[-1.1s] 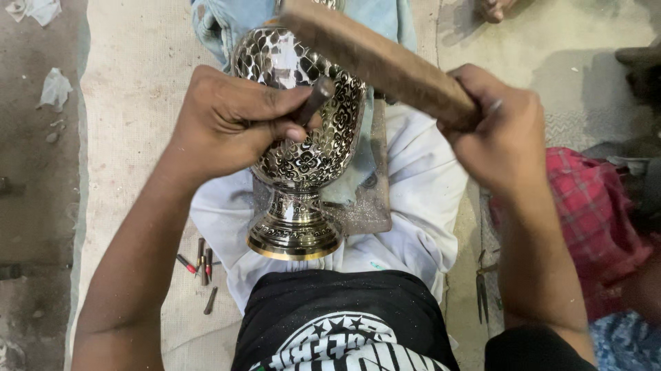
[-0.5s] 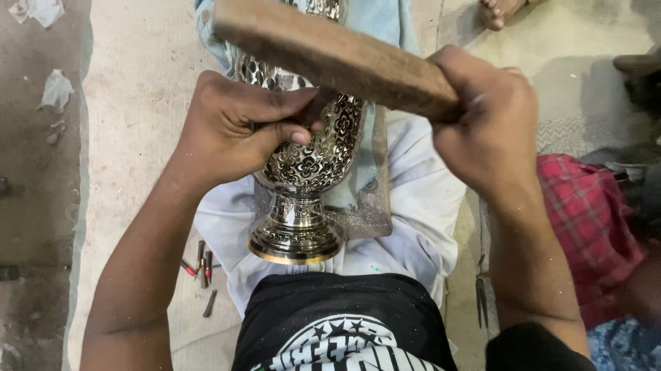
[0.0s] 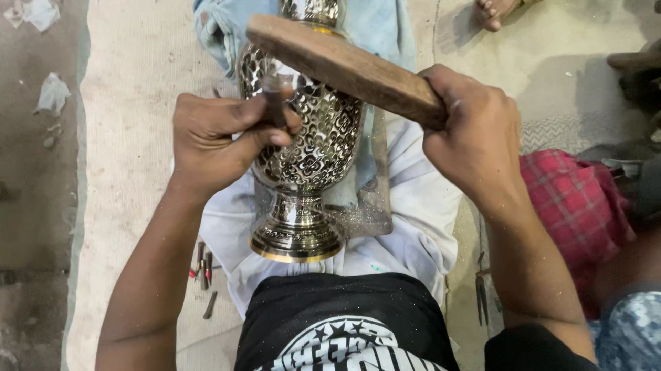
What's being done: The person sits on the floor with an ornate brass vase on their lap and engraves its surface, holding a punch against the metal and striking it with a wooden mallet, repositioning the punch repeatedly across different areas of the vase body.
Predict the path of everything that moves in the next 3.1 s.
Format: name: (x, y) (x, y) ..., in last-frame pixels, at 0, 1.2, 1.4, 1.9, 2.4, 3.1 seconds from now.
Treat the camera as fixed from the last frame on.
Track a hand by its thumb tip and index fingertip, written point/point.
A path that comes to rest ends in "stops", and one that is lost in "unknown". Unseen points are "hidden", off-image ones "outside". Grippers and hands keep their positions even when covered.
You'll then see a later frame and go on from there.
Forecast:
wooden mallet stick: (351, 70) (431, 20) (411, 22) (304, 70) (315, 35) (360, 27)
metal engraving punch: (275, 105) (282, 102) (280, 101) (278, 114) (277, 103) (293, 79)
left hand: (281, 127)/(279, 106) (279, 127)/(279, 106) (279, 131)/(277, 107) (271, 130)/(271, 107) (276, 129)/(278, 105) (295, 109)/(299, 83)
right hand: (439, 106)/(426, 89) (400, 91)/(394, 52) (413, 83)/(404, 50) (420, 77)/(410, 61) (436, 75)/(423, 46) (459, 81)/(450, 50)

